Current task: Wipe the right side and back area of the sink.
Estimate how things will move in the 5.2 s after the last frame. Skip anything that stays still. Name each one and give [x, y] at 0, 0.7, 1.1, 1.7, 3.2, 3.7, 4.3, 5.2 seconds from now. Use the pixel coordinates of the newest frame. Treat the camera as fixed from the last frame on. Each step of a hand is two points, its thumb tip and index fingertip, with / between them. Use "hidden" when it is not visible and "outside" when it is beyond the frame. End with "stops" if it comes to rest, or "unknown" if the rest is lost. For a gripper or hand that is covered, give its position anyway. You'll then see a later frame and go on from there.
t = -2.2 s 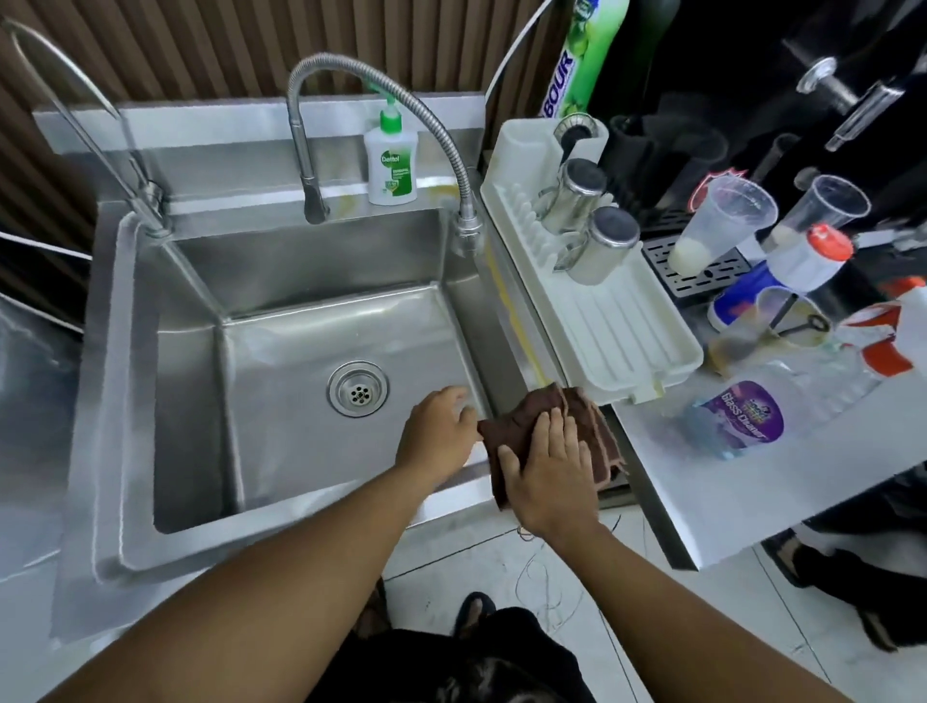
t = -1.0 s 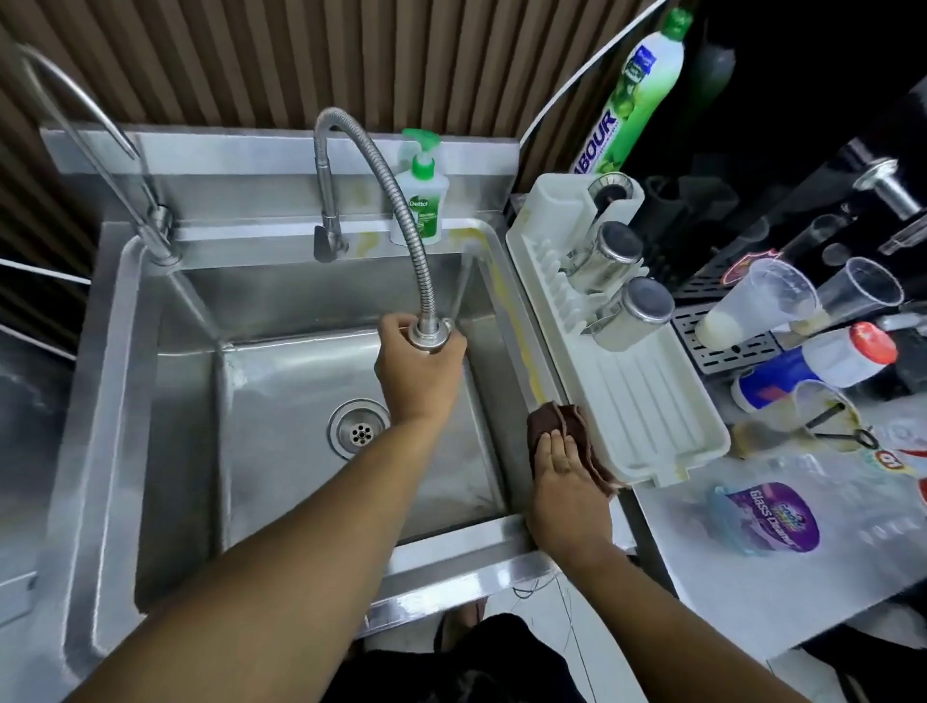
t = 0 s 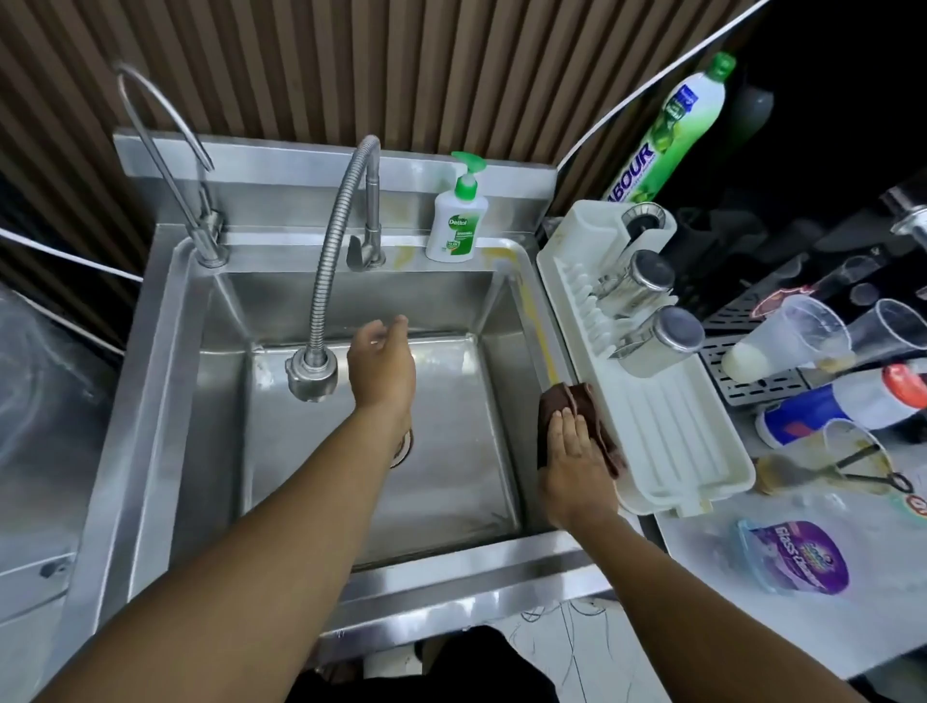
brown cloth rag: [575, 413] [553, 369] [562, 387] [562, 392] [515, 275] [521, 280] [509, 307] [509, 344]
left hand: [401, 313]/[398, 324] [404, 229]/[357, 210] [379, 211]/[373, 220] [379, 215]/[367, 228] stops
right hand: [548, 467]/[565, 412] [543, 446]/[550, 387] [547, 469]/[554, 403] [540, 459]/[553, 403] [492, 314]/[518, 276] [503, 331]/[522, 282] [501, 355]/[501, 337] [514, 375]/[509, 355]

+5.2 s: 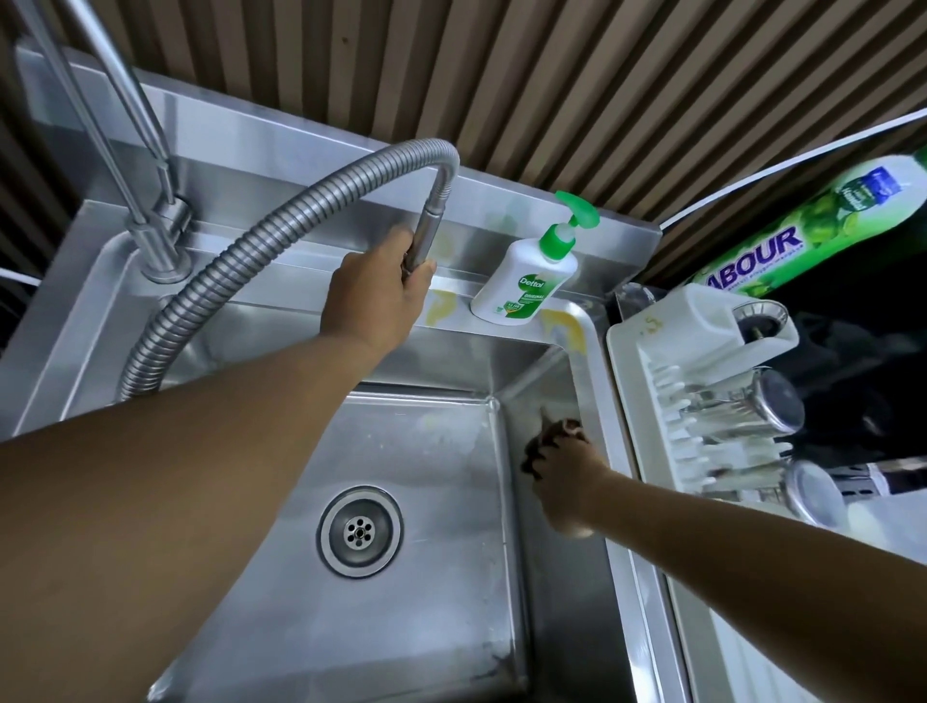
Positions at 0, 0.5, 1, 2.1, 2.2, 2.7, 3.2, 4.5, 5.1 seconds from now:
brown cloth rag: [553, 438] [548, 425] [550, 464] [567, 451] [575, 378] [591, 367] [611, 456] [602, 420] [590, 322]
right hand: [556, 484]/[548, 450] [571, 474]/[562, 457] [581, 512]/[573, 502] [570, 515]/[573, 503] [572, 438]/[560, 395] [555, 413]/[577, 373] [573, 521]/[587, 472] [567, 494]/[581, 433] [553, 362]/[594, 312]

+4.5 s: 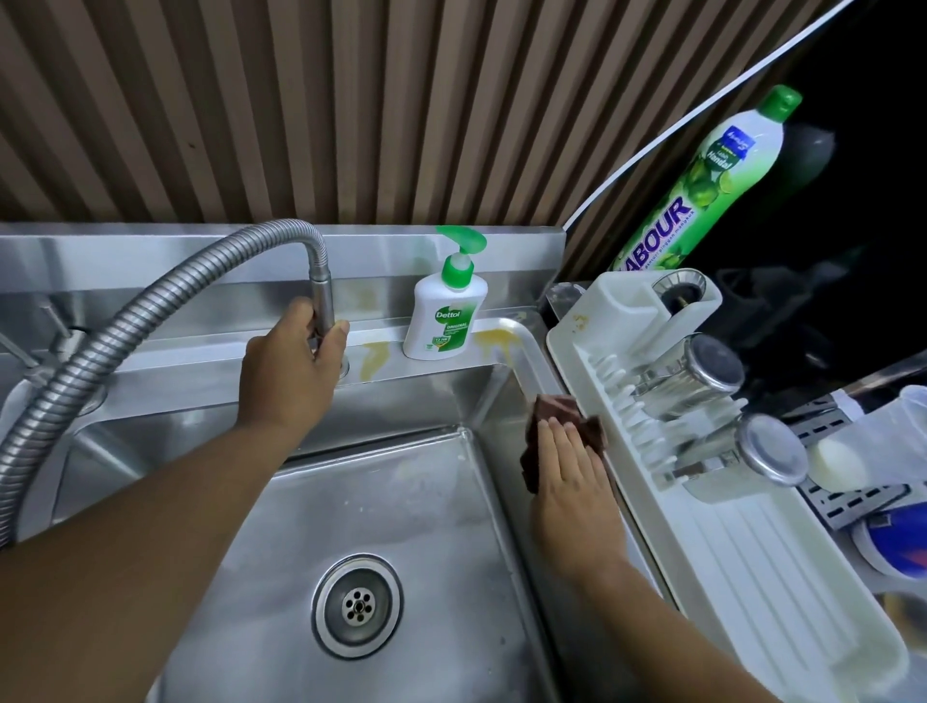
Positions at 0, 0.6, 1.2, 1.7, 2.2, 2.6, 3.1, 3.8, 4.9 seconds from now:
brown cloth rag: [561, 426] [523, 334] [534, 391] [436, 240] [518, 246] [484, 249] [414, 253] [439, 262] [380, 276]
Dettol soap pump bottle: [446, 310] [446, 310] [459, 295] [317, 365] [278, 378] [279, 374] [272, 373] stops
left hand: [341, 320]/[324, 338] [344, 319]/[328, 332] [485, 306]/[439, 252] [348, 365]/[308, 345] [306, 374]/[263, 349] [305, 370]/[262, 343] [297, 366]/[256, 332] [300, 363]/[258, 342] [293, 364]/[250, 346]
right hand: [545, 511]/[544, 444] [499, 382]/[525, 323] [532, 452]/[517, 402] [400, 258]/[416, 211] [479, 238]/[503, 227] [455, 258]/[466, 217] [380, 291]/[381, 223] [409, 277]/[421, 218] [410, 250]/[390, 253]

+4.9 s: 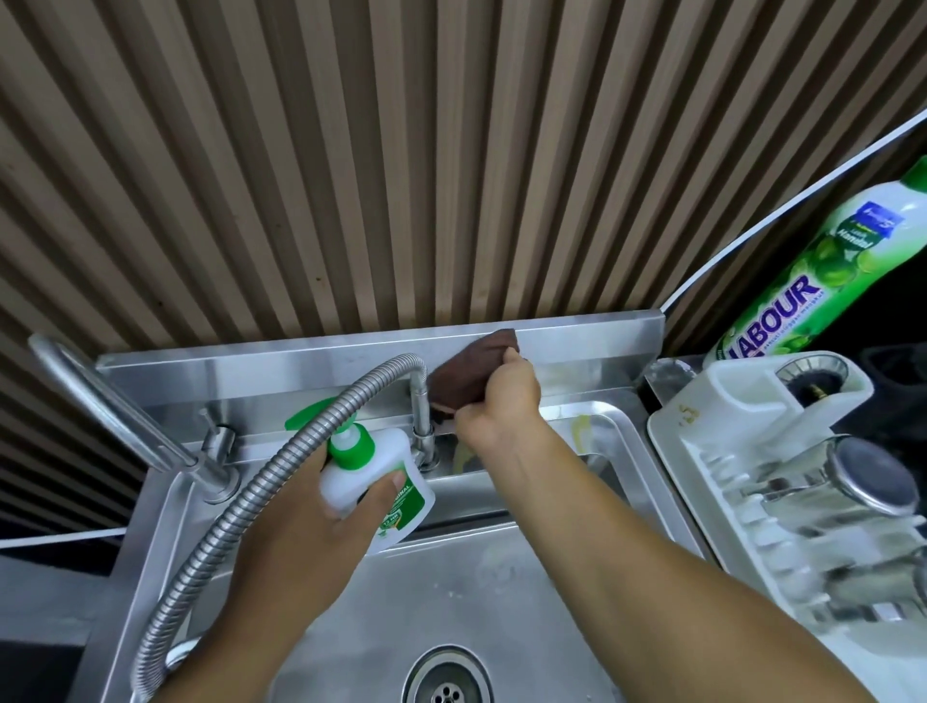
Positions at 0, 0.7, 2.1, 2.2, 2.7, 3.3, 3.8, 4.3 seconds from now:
brown cloth rag: [472, 371] [485, 433] [602, 404] [613, 402] [605, 407] [548, 427] [593, 417] [549, 435]
left hand: [395, 478]/[359, 463] [391, 476]/[357, 462] [394, 485]/[364, 456] [395, 484]/[366, 445] [396, 488]/[368, 453] [393, 486]/[363, 455] stops
right hand: [501, 347]/[482, 348] [445, 490]/[443, 439] [569, 404]/[624, 393] [579, 397]/[636, 392] [565, 403]/[622, 394] [505, 428]/[544, 400] [587, 437]/[585, 424] [522, 434]/[555, 408]

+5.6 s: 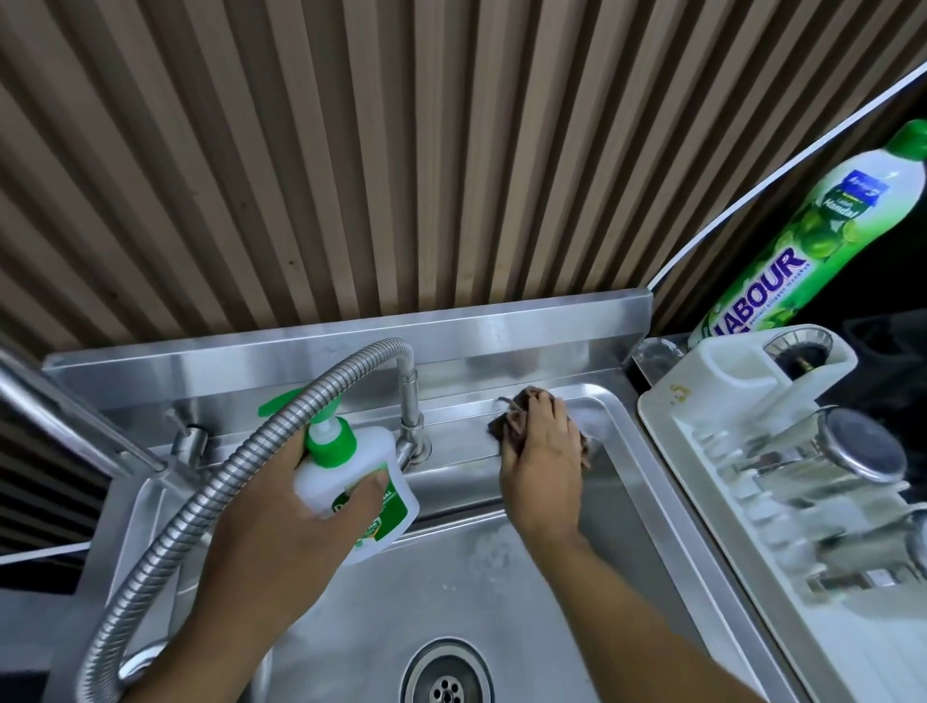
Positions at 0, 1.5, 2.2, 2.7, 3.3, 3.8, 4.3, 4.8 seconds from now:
brown cloth rag: [533, 417] [566, 448] [643, 463] [659, 523] [660, 529] [626, 477] [677, 573] outside
Dettol soap pump bottle: [353, 477] [355, 480] [483, 430] [506, 389] [498, 388] stops
left hand: [382, 480]/[348, 451] [383, 483]/[347, 463] [512, 443]/[483, 413] [531, 402]/[516, 360] [517, 416]/[487, 348] [654, 523]/[637, 496] [682, 587]/[660, 553] outside
right hand: [511, 435]/[535, 394] [577, 445]/[595, 444] [627, 526]/[629, 483] [672, 568]/[650, 518] [678, 564]/[647, 522] [638, 508]/[609, 477] [726, 623]/[688, 582] outside

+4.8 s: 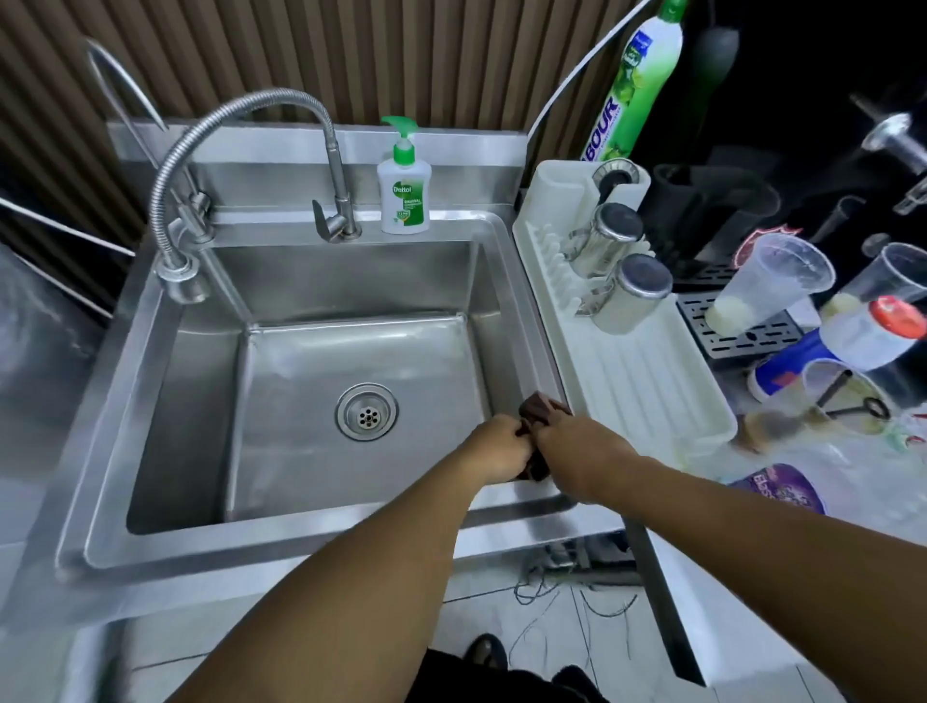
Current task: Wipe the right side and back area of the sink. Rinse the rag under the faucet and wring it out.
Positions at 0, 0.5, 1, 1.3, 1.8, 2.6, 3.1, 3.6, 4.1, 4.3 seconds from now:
brown cloth rag: [537, 428] [532, 496] [364, 527] [176, 548] [61, 562] [272, 219] [245, 177] [190, 175] [179, 151] [181, 141]
left hand: [528, 441]/[531, 461] [526, 507]/[527, 481] [313, 562]/[346, 502] [100, 608]/[146, 550] [14, 628]/[37, 594] [251, 200]/[246, 175] [271, 29]/[266, 86] [157, 65]/[149, 82] [84, 18]/[89, 5] outside
right hand: [566, 458]/[542, 437] [530, 530]/[542, 517] [290, 636]/[352, 550] [84, 681]/[157, 563] [73, 653]/[36, 642] [294, 214]/[307, 201] [228, 94]/[235, 75] [250, 19]/[222, 25] [277, 15]/outside outside

